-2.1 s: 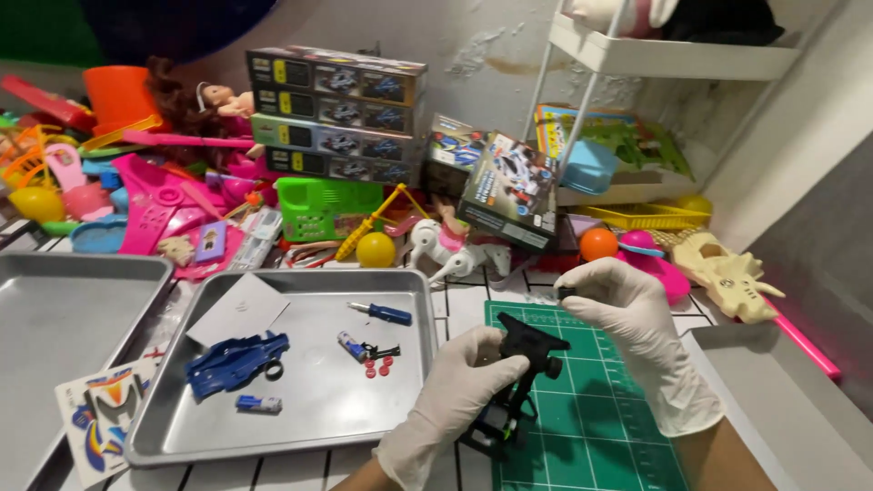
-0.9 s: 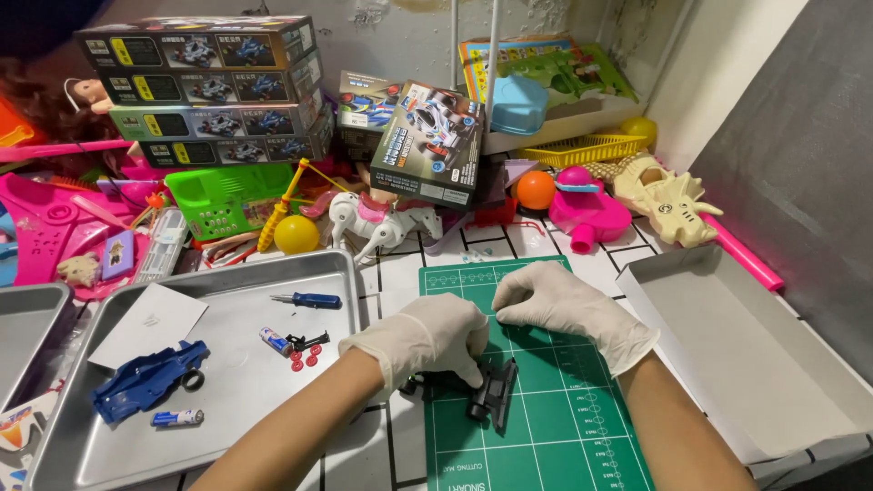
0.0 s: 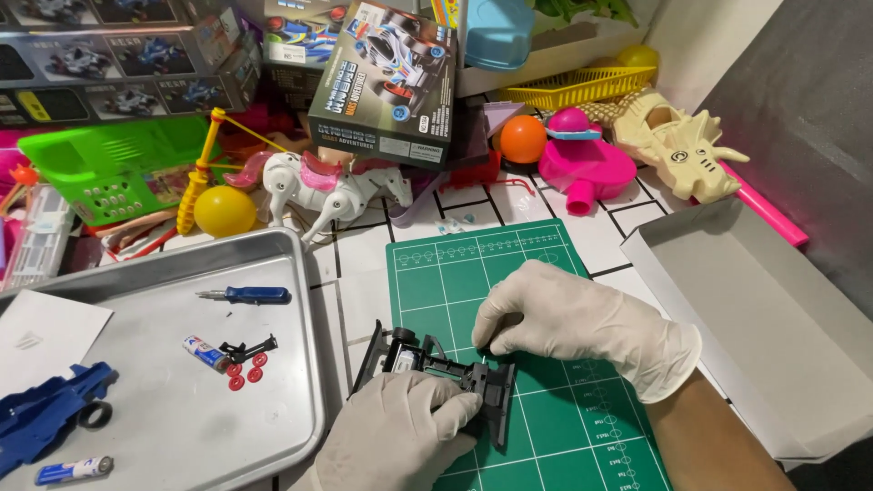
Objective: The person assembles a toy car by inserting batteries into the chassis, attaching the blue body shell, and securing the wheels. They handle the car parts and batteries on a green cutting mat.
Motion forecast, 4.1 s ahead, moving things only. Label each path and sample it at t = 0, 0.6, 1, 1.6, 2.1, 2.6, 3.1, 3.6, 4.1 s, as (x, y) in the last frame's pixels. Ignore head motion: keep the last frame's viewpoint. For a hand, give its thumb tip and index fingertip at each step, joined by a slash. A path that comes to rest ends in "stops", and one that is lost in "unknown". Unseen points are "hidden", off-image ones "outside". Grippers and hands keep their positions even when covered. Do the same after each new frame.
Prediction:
black toy car chassis: (439, 379) (439, 373) (440, 373) (439, 373) (436, 360) stops
left hand: (466, 436)/(469, 400) (469, 436)/(470, 398) (468, 436)/(468, 393) (469, 432)/(464, 400) (466, 425)/(462, 394) (461, 415)/(461, 390) (454, 407)/(457, 392) (454, 401)/(455, 391) (451, 401)/(451, 397)

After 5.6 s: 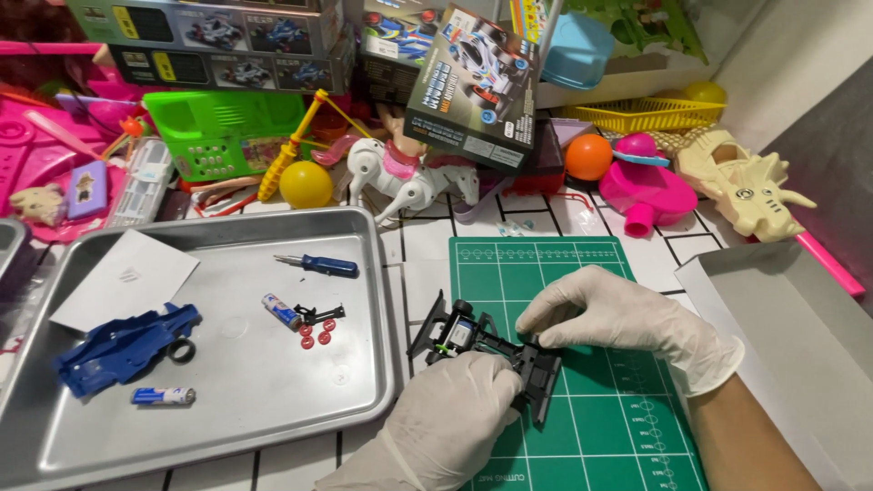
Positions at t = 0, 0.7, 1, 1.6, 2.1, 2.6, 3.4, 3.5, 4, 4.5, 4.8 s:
black toy car chassis: (488, 349) (493, 324) (495, 314) (493, 357) (486, 353) (488, 354) stops
black rubber tire: (180, 351) (180, 351) (288, 334) (511, 301) (539, 336) (540, 337) (540, 339) stops
left hand: (515, 411)/(502, 392) (559, 402)/(547, 396) (548, 396)/(538, 385) (515, 425)/(511, 397) (503, 419)/(505, 391) (504, 421)/(499, 400) (507, 409)/(507, 393) (506, 403)/(508, 388) (499, 392)/(506, 382) stops
right hand: (543, 342)/(520, 331) (223, 349)/(189, 338) (167, 340)/(163, 324) (513, 314)/(495, 297) (556, 337)/(527, 327) (554, 335)/(525, 322) (552, 338)/(539, 326) (550, 336)/(537, 326) (542, 336)/(528, 329) (543, 343)/(531, 334) (541, 347)/(531, 340)

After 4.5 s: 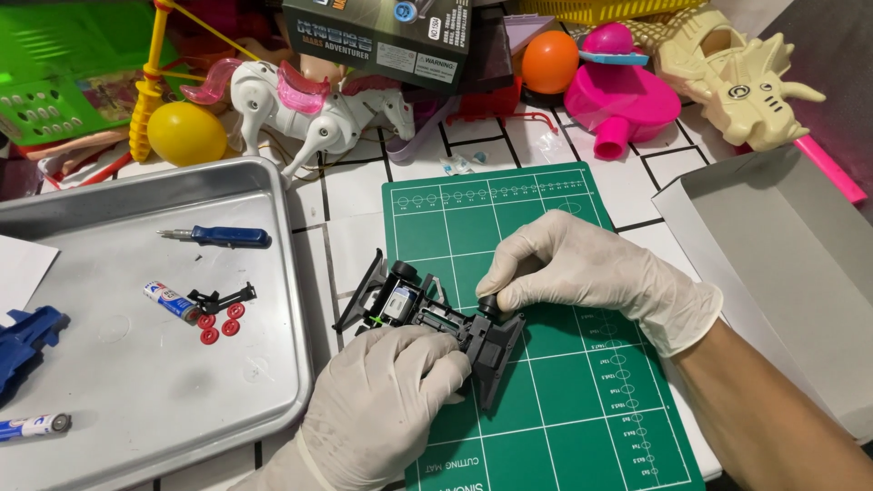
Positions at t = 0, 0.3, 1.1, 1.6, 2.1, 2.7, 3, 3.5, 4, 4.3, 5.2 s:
black toy car chassis: (434, 321) (434, 325) (437, 317) (459, 307) (458, 296) (457, 292) (459, 291) (458, 291) (458, 293) (459, 290) (466, 291)
black rubber tire: (491, 304) (489, 308) (492, 301) (514, 316) (515, 302) (508, 308) (510, 311) (510, 311) (511, 314) (512, 317) (519, 320)
left hand: (445, 369)/(457, 358) (448, 369)/(455, 363) (457, 366)/(460, 359) (434, 370)/(447, 350) (443, 368)/(441, 318) (434, 355)/(439, 316) stops
right hand: (496, 307)/(481, 298) (493, 313)/(481, 306) (494, 306)/(478, 301) (523, 327)/(497, 306) (525, 315)/(500, 292) (516, 323)/(491, 303) (517, 327)/(494, 305) (516, 329)/(494, 306) (518, 332)/(497, 306) (518, 334)/(498, 307) (523, 339)/(505, 312)

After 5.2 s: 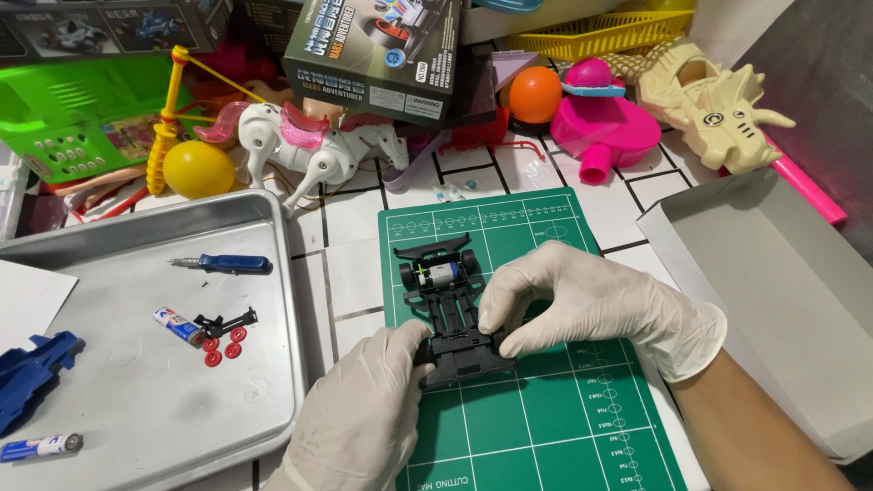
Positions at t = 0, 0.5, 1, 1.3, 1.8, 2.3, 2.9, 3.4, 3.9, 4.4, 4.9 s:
black toy car chassis: (452, 312) (452, 310) (452, 312) (455, 318) (447, 325) (449, 323) (445, 331) (438, 333) (448, 325) stops
black rubber tire: (501, 340) (500, 338) (495, 343) (498, 345) (494, 360) (496, 363) (488, 377) (482, 378) (492, 365) stops
left hand: (420, 374)/(422, 333) (419, 370)/(424, 330) (395, 355)/(408, 306) (386, 290)/(378, 268) (402, 293)/(402, 262) (409, 285)/(414, 264) (414, 282)/(410, 271) (411, 279)/(409, 271) (406, 272)/(417, 264) (409, 275)/(413, 260) (417, 285)/(409, 266)
right hand: (504, 358)/(487, 332) (504, 357)/(487, 332) (501, 259)/(495, 256) (475, 267)/(476, 250) (461, 287)/(455, 248) (479, 275)/(473, 248) (476, 300)/(472, 256) (476, 306)/(471, 260) (478, 288)/(472, 242) stops

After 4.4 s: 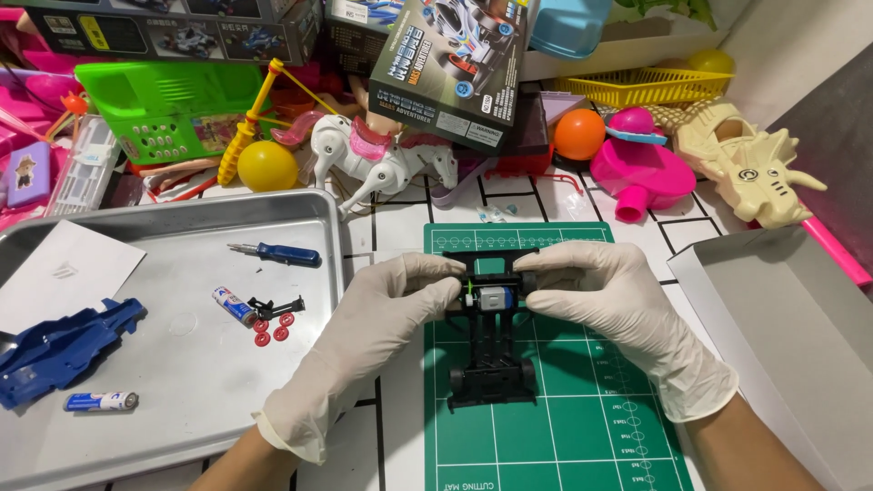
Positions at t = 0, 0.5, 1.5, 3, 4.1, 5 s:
black toy car chassis: (491, 330) (490, 331) (496, 355) (490, 338) (488, 345) (490, 350)
black rubber tire: (528, 372) (527, 374) (533, 398) (526, 381) (526, 389) (529, 393)
left hand: (462, 283)/(463, 271) (471, 293)/(460, 276) (466, 313)/(457, 306) (446, 289)/(451, 279) (451, 298)/(455, 285) (461, 295)/(462, 289)
right hand: (520, 305)/(517, 260) (520, 301)/(515, 263) (508, 318)/(512, 291) (526, 293)/(513, 267) (526, 296)/(509, 273) (525, 298)/(507, 274)

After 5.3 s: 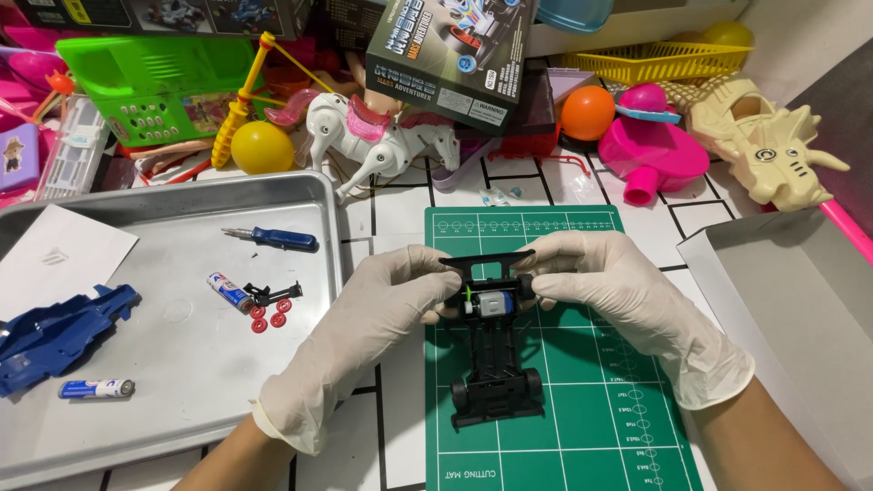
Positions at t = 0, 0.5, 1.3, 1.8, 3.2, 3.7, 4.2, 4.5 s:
black rubber tire: (533, 382) (533, 383) (534, 390) (526, 399) (530, 401) stops
left hand: (465, 277)/(463, 275) (463, 279)/(461, 277) (465, 284)/(464, 282) (458, 291)/(465, 283) (469, 284)/(469, 267) (471, 288)/(470, 267) (471, 295)/(470, 269) (473, 295)/(470, 269)
right hand: (530, 284)/(511, 259) (529, 287)/(512, 261) (538, 255)/(517, 250) (539, 263)/(521, 266) stops

